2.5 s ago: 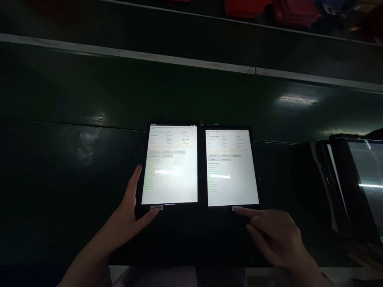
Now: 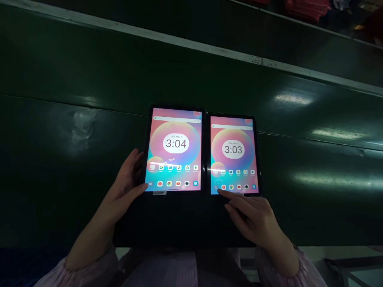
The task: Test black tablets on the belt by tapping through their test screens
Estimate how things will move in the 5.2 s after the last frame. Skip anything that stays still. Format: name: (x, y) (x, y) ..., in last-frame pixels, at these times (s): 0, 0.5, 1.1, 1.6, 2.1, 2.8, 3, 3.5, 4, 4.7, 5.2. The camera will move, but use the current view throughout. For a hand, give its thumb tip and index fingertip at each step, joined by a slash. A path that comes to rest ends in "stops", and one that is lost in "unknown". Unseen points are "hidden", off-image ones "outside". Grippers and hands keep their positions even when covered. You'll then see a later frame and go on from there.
left hand: (150, 177)/(135, 149) (150, 177)/(135, 149) (147, 149)/(141, 136) (146, 146)/(142, 133) (146, 145)/(143, 134) (149, 131)/(141, 120) (149, 127)/(143, 115) (148, 141)/(146, 120) (150, 146)/(146, 119) (150, 148)/(146, 120) (149, 142)/(144, 117)
right hand: (229, 199)/(227, 213) (251, 180)/(241, 187) (260, 148)/(250, 162) (248, 161)/(232, 160) (254, 154)/(241, 149) (252, 149)/(240, 148) (220, 151)/(209, 146) (192, 143)/(187, 143) (169, 156)/(163, 153) (192, 144)/(187, 139) (213, 138)/(207, 137)

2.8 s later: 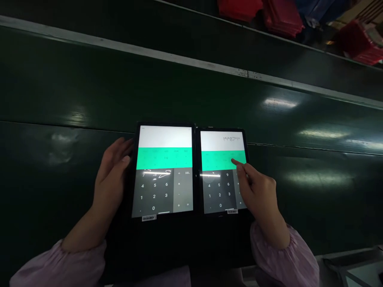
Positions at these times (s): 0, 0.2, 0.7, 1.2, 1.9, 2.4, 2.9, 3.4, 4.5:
left hand: (135, 153)/(127, 140) (136, 148)/(129, 134) (134, 163)/(133, 139) (137, 167)/(133, 138) (136, 171)/(132, 138) (136, 164)/(131, 136) (141, 143)/(134, 119) (137, 142)/(134, 120) (150, 143)/(136, 119)
right hand: (241, 166)/(230, 163) (208, 172)/(198, 164) (181, 164)/(177, 161) (157, 180)/(151, 175) (180, 165)/(176, 157) (202, 158)/(197, 154) (229, 152)/(219, 156) (229, 156)/(223, 170) (225, 151)/(221, 158)

